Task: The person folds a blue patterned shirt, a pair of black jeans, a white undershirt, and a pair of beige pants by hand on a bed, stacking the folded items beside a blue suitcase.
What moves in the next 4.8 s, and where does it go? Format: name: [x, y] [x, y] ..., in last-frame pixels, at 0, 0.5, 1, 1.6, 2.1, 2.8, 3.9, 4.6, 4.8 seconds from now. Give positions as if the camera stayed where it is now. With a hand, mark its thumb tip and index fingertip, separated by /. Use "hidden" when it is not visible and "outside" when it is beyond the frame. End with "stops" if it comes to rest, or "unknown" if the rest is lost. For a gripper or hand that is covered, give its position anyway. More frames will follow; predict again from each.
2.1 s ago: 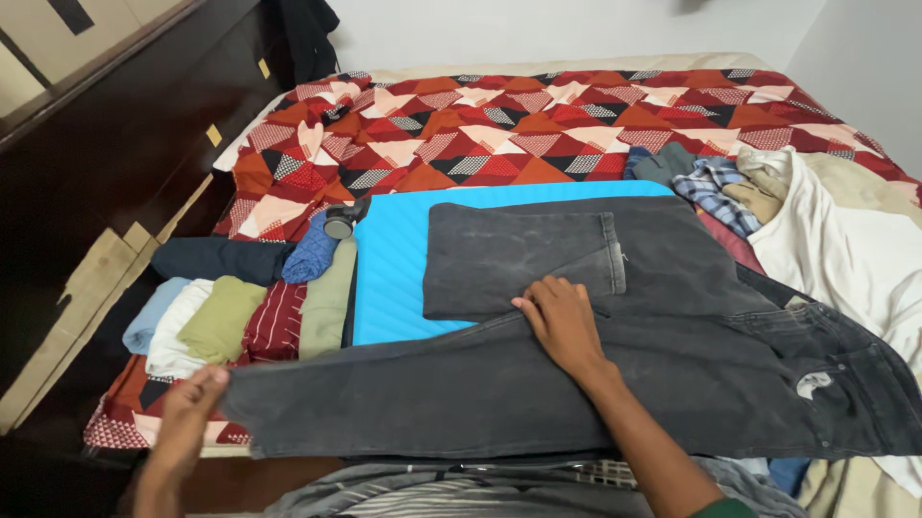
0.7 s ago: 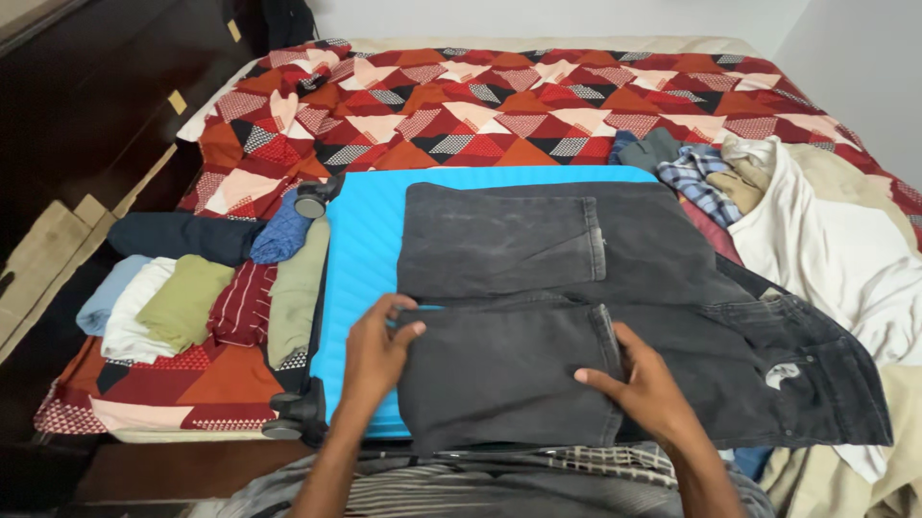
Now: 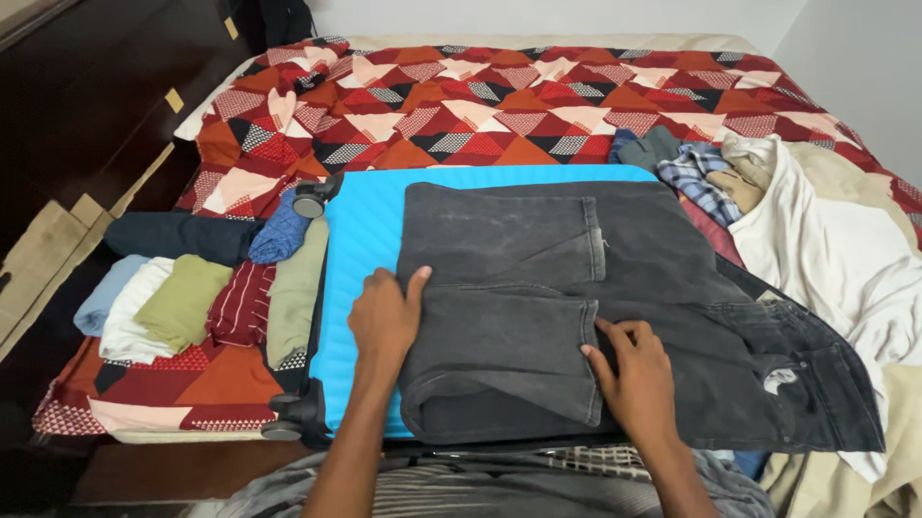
black jeans: [622, 305] [518, 321] [504, 326] [510, 298] [508, 295] [510, 294] [503, 282] [512, 287] [513, 290]
left hand: [422, 274]/[390, 285] [316, 272]/[290, 275] [302, 308]/[282, 304] [325, 269]/[284, 241] [440, 244]/[416, 223] [436, 262]/[425, 247] [322, 190]/[284, 196] [326, 224]/[309, 227] [325, 227]/[299, 230]
right hand: [583, 349]/[598, 320] [669, 340]/[682, 331] [683, 272]/[718, 265] [662, 219]/[701, 189] [557, 257]/[576, 218] [519, 210]/[530, 211] [467, 214]/[490, 180] [493, 245]/[506, 222] [514, 273]/[528, 249]

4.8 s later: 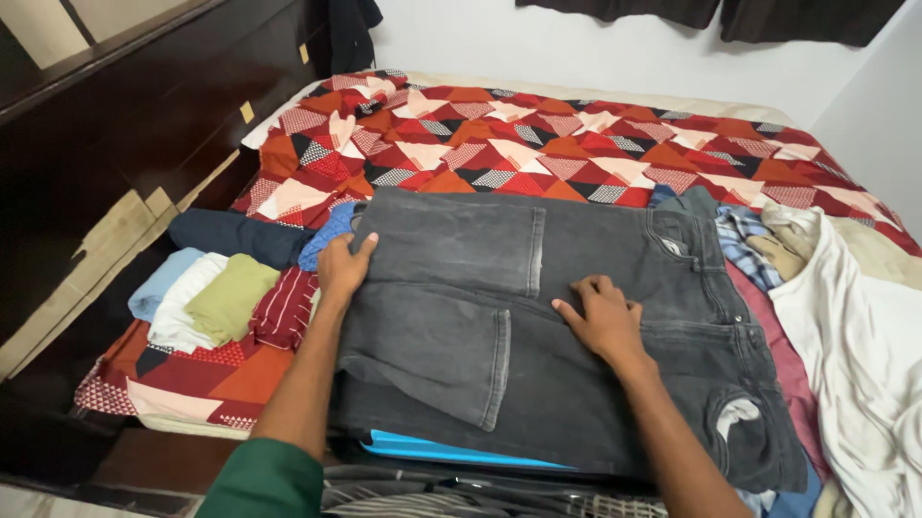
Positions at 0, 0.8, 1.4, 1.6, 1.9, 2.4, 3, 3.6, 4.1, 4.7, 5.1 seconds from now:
black jeans: [547, 322] [542, 333] [557, 314] [557, 312] [549, 317] [557, 329] [556, 332] [548, 335] [550, 335] [558, 332] [542, 275]
left hand: [375, 238]/[350, 237] [366, 251]/[342, 235] [371, 283]/[348, 277] [342, 326]/[335, 318] [332, 403]/[324, 378] [314, 419]/[301, 403] [329, 372]/[326, 372] [330, 481]/[311, 414] [302, 436]/[309, 415] [293, 329]/[286, 315] [360, 181]/[354, 186]
right hand: [556, 306]/[573, 283] [476, 274]/[475, 254] [396, 239]/[400, 216] [408, 261]/[411, 230] [453, 419]/[452, 375] [489, 441]/[482, 416] [495, 338]/[514, 332] [744, 512]/[747, 476] [805, 504]/[794, 457] [875, 433]/[894, 410] [750, 235]/[758, 229]

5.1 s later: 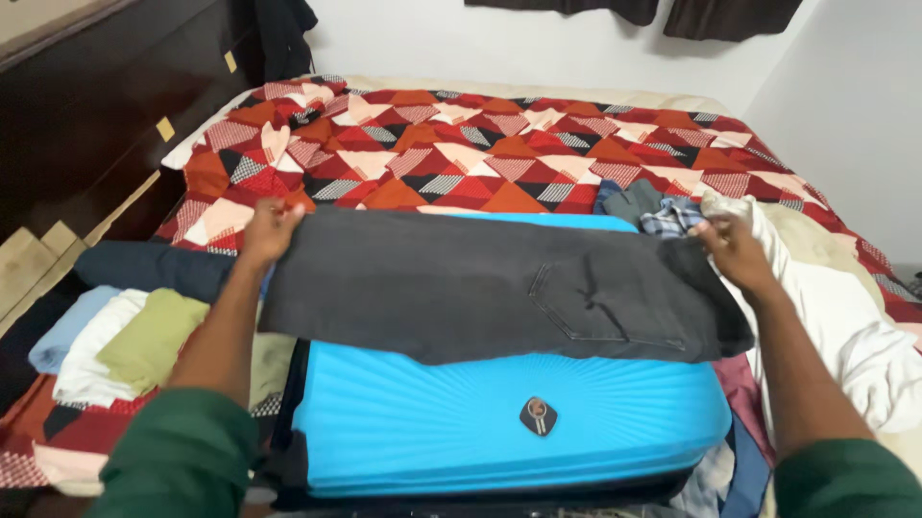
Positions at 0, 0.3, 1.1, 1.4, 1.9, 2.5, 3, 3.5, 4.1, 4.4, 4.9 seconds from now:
black jeans: [501, 288] [497, 296] [494, 303] [511, 302] [507, 303] [512, 300] [521, 298] [516, 298] [513, 300] [513, 300] [521, 293]
left hand: [299, 208]/[294, 213] [304, 269]/[289, 270] [285, 240]/[279, 247] [303, 278]/[307, 297] [296, 300]/[283, 304] [300, 289]/[295, 281] [293, 293]/[307, 291] [291, 317]/[286, 307] [289, 312]/[284, 300] [290, 313]/[284, 300] [300, 303]/[303, 302]
right hand: [695, 235]/[703, 227] [676, 290]/[699, 303] [644, 275]/[669, 262] [643, 273]/[671, 256] [460, 288]/[470, 257] [471, 255]/[481, 229] [490, 240]/[493, 227] [458, 253]/[470, 230] [444, 265]/[452, 244] [441, 264]/[448, 239] [451, 225]/[456, 203]

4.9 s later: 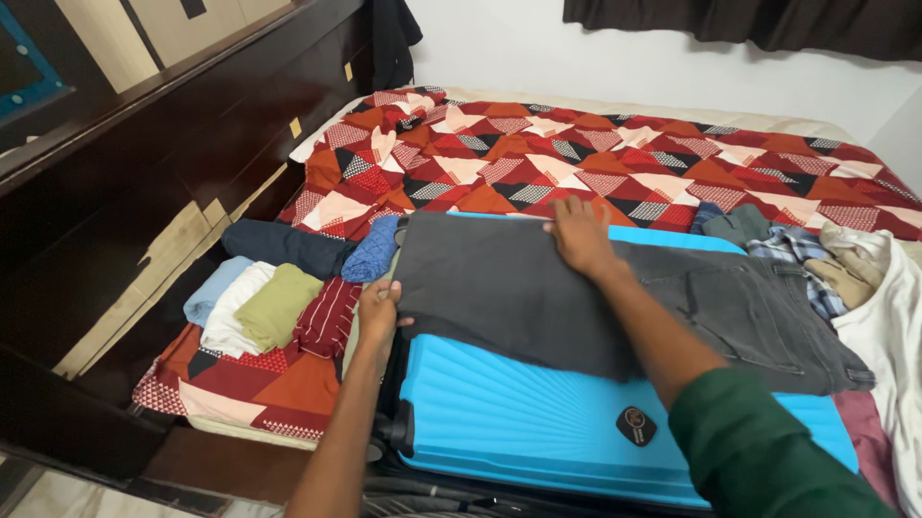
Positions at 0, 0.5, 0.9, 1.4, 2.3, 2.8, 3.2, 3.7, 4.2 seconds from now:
black jeans: [605, 302] [609, 309] [598, 309] [598, 312] [626, 316] [628, 316] [638, 316] [647, 314] [671, 327]
left hand: [398, 282]/[399, 282] [393, 293]/[409, 304] [359, 270]/[401, 258] [344, 257]/[400, 235] [494, 262]/[482, 227] [408, 226]/[431, 210] [440, 270]/[442, 246] [516, 273]/[513, 236] [549, 312]/[535, 270]
right hand: [548, 226]/[554, 205] [501, 297]/[512, 255] [487, 220]/[456, 213] [493, 245]/[454, 234] [536, 282]/[506, 253] [511, 269]/[470, 251] [532, 270]/[483, 252] [525, 287]/[522, 281] [522, 247]/[543, 248]

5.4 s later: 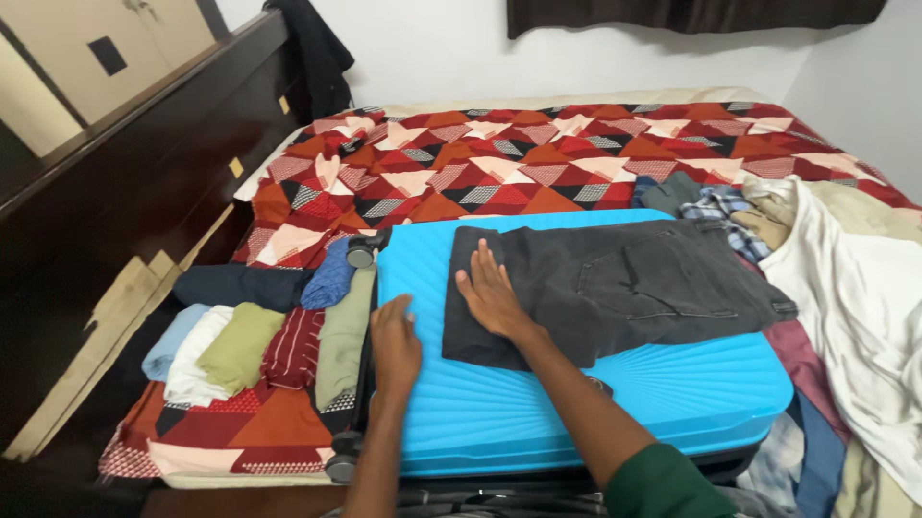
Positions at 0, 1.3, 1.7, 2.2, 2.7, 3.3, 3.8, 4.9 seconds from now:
black jeans: [608, 292] [602, 302] [603, 304] [599, 298] [618, 288] [613, 283] [568, 315] [605, 302]
left hand: [416, 317]/[418, 299] [542, 341]/[512, 301] [488, 345]/[465, 330] [508, 340]/[483, 319] [610, 360]/[588, 304] [521, 324]/[509, 288] [482, 340]/[502, 310] [550, 309]/[541, 303]
right hand: [461, 276]/[477, 252] [492, 266]/[485, 244] [483, 278]/[492, 241] [533, 296]/[521, 286] [641, 254]/[611, 254] [570, 264]/[566, 248] [569, 288]/[534, 270] [585, 295]/[607, 250]

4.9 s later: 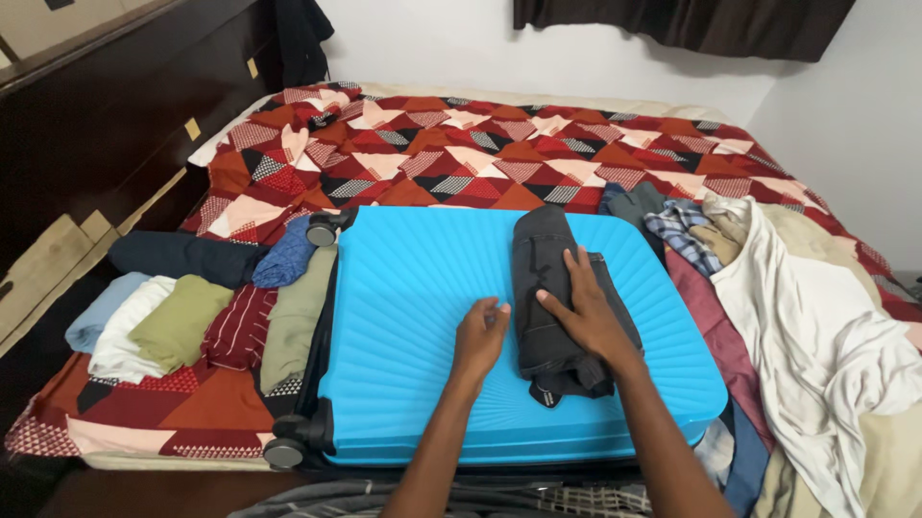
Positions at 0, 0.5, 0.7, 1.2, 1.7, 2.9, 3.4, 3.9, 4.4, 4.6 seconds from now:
black jeans: [562, 302] [546, 310] [539, 320] [514, 311] [466, 297] [235, 223] [171, 193] [202, 226] [207, 219] [196, 213]
left hand: [508, 306]/[500, 299] [517, 303]/[533, 312] [530, 308]/[538, 310] [517, 301]/[520, 308] [459, 293]/[465, 279] [265, 252]/[264, 236] [189, 201]/[200, 198] [229, 215]/[191, 239] [249, 215]/[242, 200] [231, 219]/[220, 196]
right hand: [544, 294]/[568, 251] [569, 295]/[569, 283] [563, 306]/[563, 291] [527, 391]/[551, 324] [482, 377]/[501, 316] [363, 322]/[356, 246] [397, 315]/[398, 265] [399, 304]/[400, 255] [397, 297]/[401, 250] [397, 294]/[401, 249]

